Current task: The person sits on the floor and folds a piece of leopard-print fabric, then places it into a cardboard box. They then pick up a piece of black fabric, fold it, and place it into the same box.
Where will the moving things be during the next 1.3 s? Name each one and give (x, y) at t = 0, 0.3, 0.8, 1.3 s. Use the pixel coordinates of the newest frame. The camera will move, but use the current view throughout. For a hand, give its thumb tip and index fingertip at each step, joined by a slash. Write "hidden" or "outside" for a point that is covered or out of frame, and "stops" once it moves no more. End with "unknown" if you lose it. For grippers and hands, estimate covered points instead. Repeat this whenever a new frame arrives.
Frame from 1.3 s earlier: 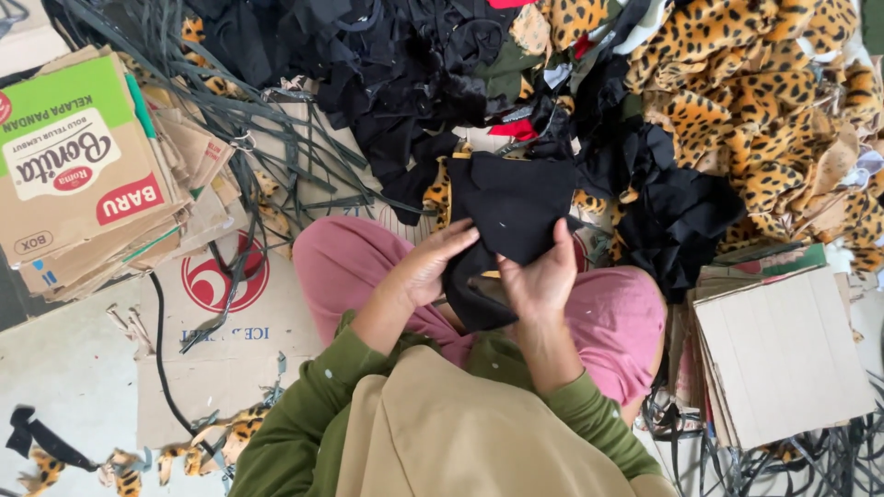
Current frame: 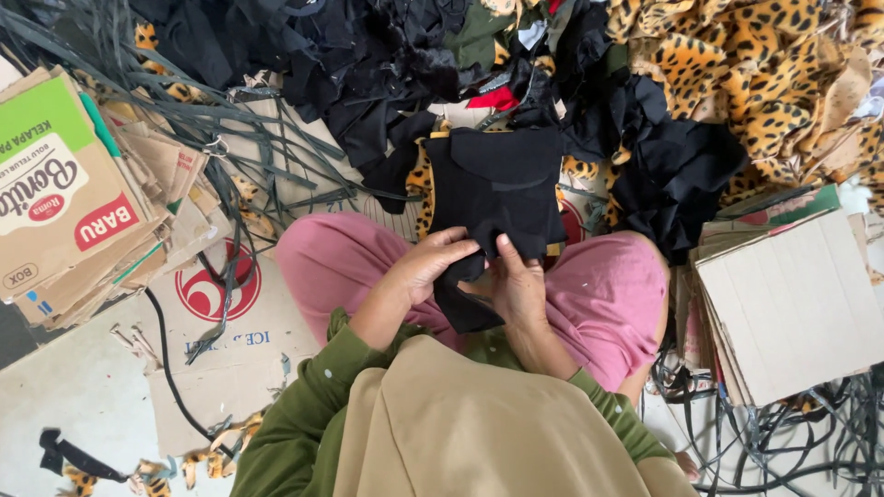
black fabric piece: (490, 228) (488, 227) (507, 204) (511, 194)
left hand: (486, 247)/(486, 236) (487, 242)/(486, 237) (505, 206)/(503, 196) (497, 184)/(488, 180)
right hand: (494, 237)/(502, 231) (489, 236)/(496, 232) (552, 189)/(572, 185) (534, 227)/(546, 211)

